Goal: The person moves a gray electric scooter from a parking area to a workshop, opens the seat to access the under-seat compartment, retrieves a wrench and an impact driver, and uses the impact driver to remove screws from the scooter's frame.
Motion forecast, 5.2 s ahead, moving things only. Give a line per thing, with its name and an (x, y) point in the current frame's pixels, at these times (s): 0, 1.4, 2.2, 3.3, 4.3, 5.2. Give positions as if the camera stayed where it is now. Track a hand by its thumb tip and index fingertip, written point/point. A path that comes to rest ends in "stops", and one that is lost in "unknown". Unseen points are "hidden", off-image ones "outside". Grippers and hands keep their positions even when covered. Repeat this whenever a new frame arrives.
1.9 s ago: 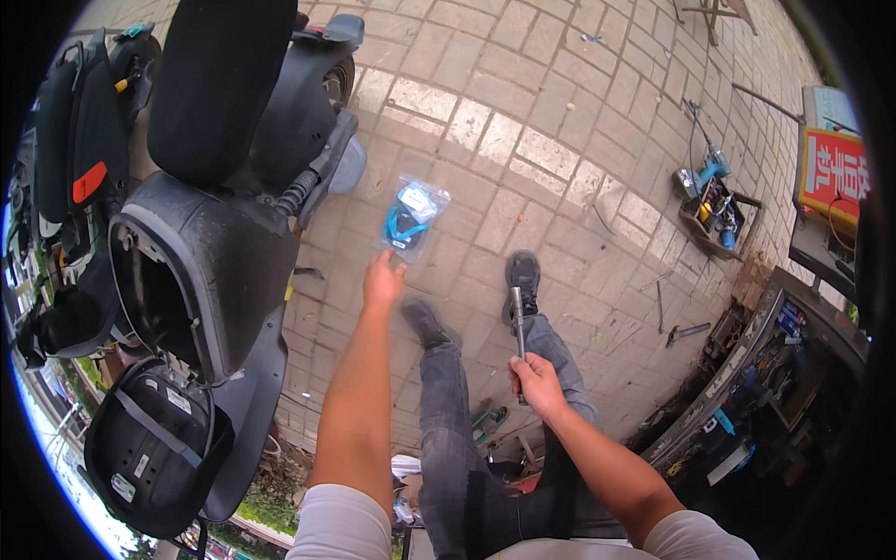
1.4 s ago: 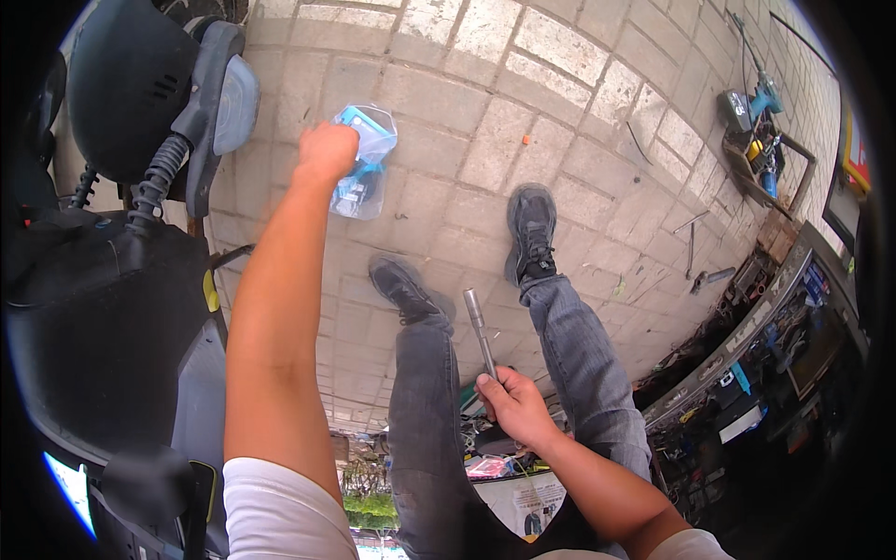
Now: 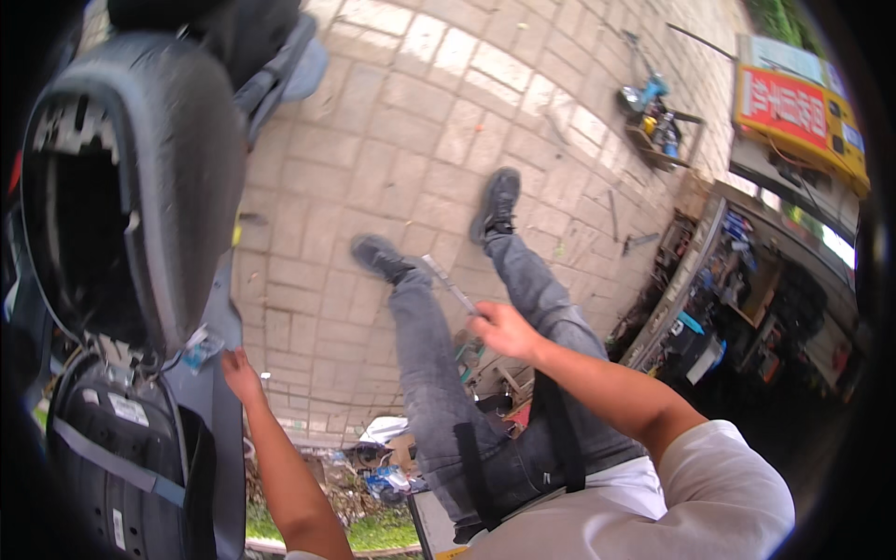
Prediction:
long metal socket extension: (451, 287) (744, 249) (732, 289) (693, 301) (714, 304) (723, 272)
left hand: (237, 345)/(222, 350) (743, 255)/(742, 252) (733, 293)/(729, 295) (695, 315)/(689, 318) (711, 308)/(710, 311) (718, 289)/(721, 275)
right hand: (471, 320)/(476, 326) (643, 369)/(636, 367) (680, 335)/(676, 334) (722, 324)/(719, 327) (694, 297)/(690, 297) (676, 301)/(672, 301)

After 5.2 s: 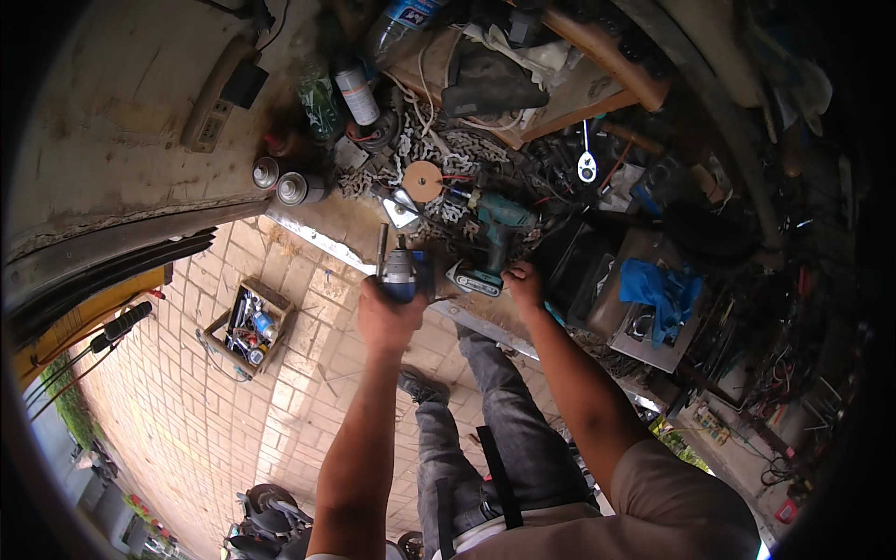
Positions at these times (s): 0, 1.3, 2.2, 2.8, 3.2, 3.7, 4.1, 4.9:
long metal socket extension: (382, 256) (296, 294) outside outside outside outside outside outside
blue and gray impact driver: (402, 274) (343, 297) outside outside outside outside stops
left hand: (422, 291)/(383, 287) (347, 299)/(329, 312) outside outside outside outside (293, 558)/(292, 556) (289, 551)/(288, 552)
right hand: (499, 273)/(509, 259) (387, 313)/(371, 275) outside outside outside outside outside outside

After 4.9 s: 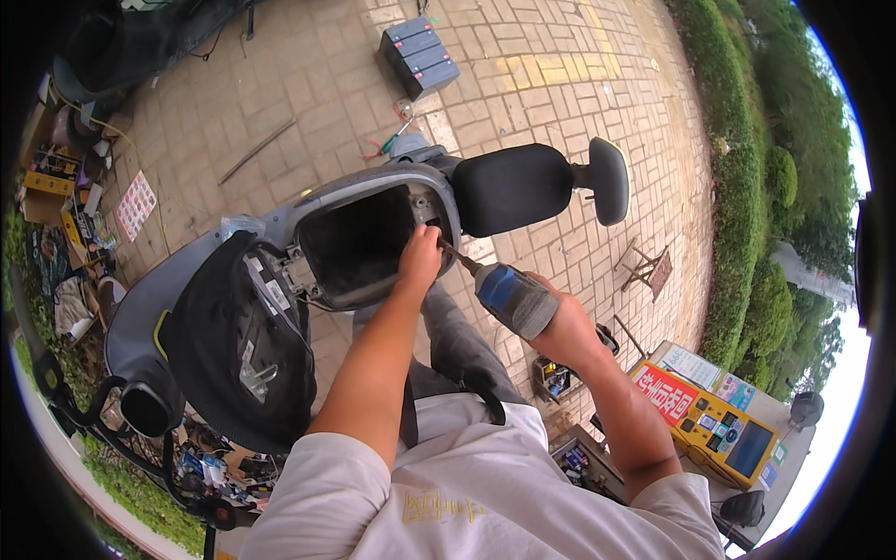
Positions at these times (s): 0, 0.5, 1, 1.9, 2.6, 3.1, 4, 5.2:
long metal socket extension: (454, 253) (460, 257) (460, 219) (447, 215) (470, 220) (341, 240) hidden (498, 327)
blue and gray impact driver: (515, 300) (529, 306) (536, 270) (519, 254) (578, 261) (391, 255) (332, 239) (558, 378)
left hand: (440, 248)/(437, 235) (440, 249)/(440, 240) (436, 248)/(432, 244) (431, 218)/(425, 199) (429, 205)/(424, 197) (355, 337)/(359, 333) (347, 370)/(352, 364) (397, 325)/(397, 322)
right hand: (522, 321)/(524, 276) (532, 333)/(536, 283) (526, 299)/(532, 274) (530, 277)/(521, 223) (581, 288)/(574, 249) (411, 279)/(395, 230) (352, 259)/(342, 223) (555, 394)/(560, 356)

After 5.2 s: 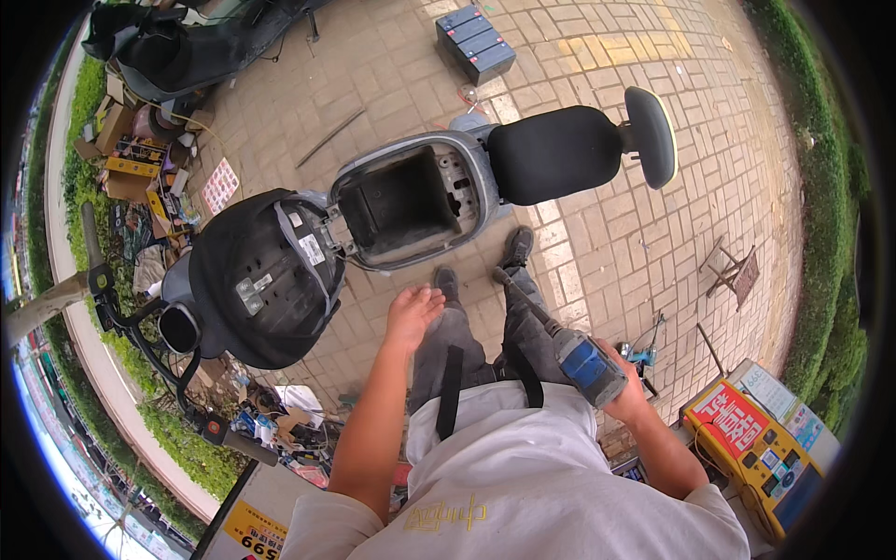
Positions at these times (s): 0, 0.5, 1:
long metal socket extension: (525, 298) (509, 357) (554, 470)
blue and gray impact driver: (588, 368) (541, 434) (532, 504)
left hand: (425, 288)/(427, 286) (462, 306)/(453, 295) (521, 473)/(539, 470)
right hand: (582, 386)/(594, 341) (532, 450)/(552, 420) (519, 511)/(546, 498)

